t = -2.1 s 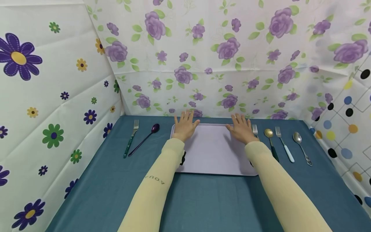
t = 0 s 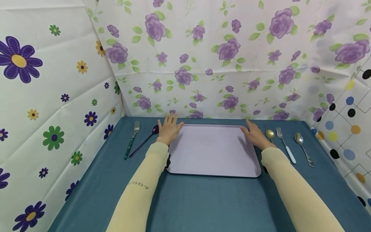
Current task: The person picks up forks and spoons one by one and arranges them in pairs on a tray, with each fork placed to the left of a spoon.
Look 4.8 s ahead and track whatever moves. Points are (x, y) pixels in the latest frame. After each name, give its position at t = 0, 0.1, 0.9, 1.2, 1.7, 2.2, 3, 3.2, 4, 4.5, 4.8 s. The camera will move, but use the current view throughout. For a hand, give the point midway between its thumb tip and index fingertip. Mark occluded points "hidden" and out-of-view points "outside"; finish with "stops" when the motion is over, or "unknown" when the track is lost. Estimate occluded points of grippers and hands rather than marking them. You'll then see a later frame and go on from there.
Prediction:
right hand: (240, 123) (241, 123) (244, 127) (244, 129) (246, 134) (247, 136) stops

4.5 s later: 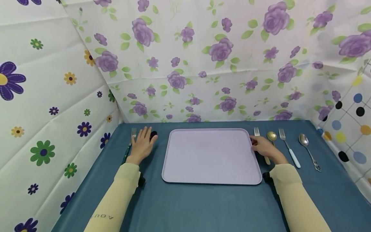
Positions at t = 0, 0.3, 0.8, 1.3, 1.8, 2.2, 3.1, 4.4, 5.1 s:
green-handled fork: (129, 148) (129, 148) (129, 148) (129, 148) (128, 148) (128, 147) (130, 144) (141, 143) (148, 142)
left hand: (152, 131) (150, 132) (138, 134) (133, 138) (131, 142) (131, 143) (132, 139) (145, 134) (152, 134)

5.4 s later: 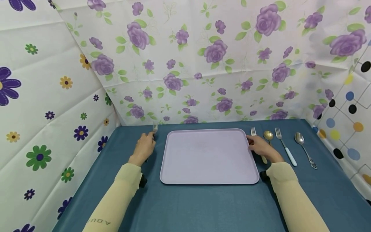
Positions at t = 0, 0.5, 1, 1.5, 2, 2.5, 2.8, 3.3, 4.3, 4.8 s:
green-handled fork: (149, 144) (157, 144) (163, 144) (167, 146) (171, 152) stops
left hand: (153, 136) (159, 137) (165, 138) (170, 142) (173, 147) (174, 151) (173, 150) (149, 141) (144, 143) (144, 144)

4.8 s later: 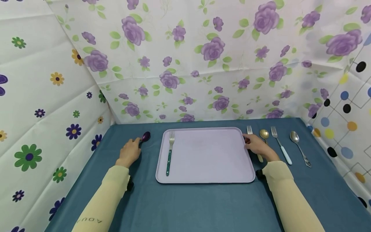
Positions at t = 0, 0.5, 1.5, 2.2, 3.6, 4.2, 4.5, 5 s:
long purple spoon: (134, 150) (134, 150) (134, 150) (134, 150) (139, 147) (144, 146) (146, 146) (153, 145)
left hand: (140, 143) (140, 143) (140, 144) (139, 144) (144, 140) (148, 139) (150, 138) (155, 136)

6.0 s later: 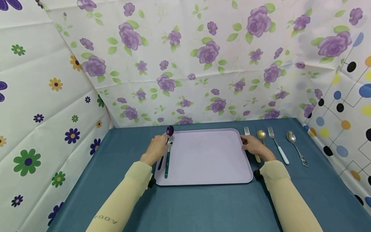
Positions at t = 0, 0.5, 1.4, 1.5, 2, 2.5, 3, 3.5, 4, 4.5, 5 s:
long purple spoon: (165, 148) (170, 149) (174, 154) stops
left hand: (167, 139) (172, 141) (174, 146) (174, 147) (173, 150) (173, 150) (174, 148) (169, 140) (158, 140) stops

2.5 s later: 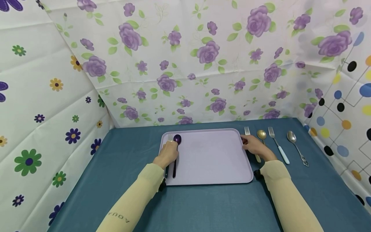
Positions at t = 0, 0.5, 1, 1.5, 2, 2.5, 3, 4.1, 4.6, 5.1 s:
left hand: (174, 150) (174, 148) (170, 139) (159, 140) (159, 141) (160, 143) stops

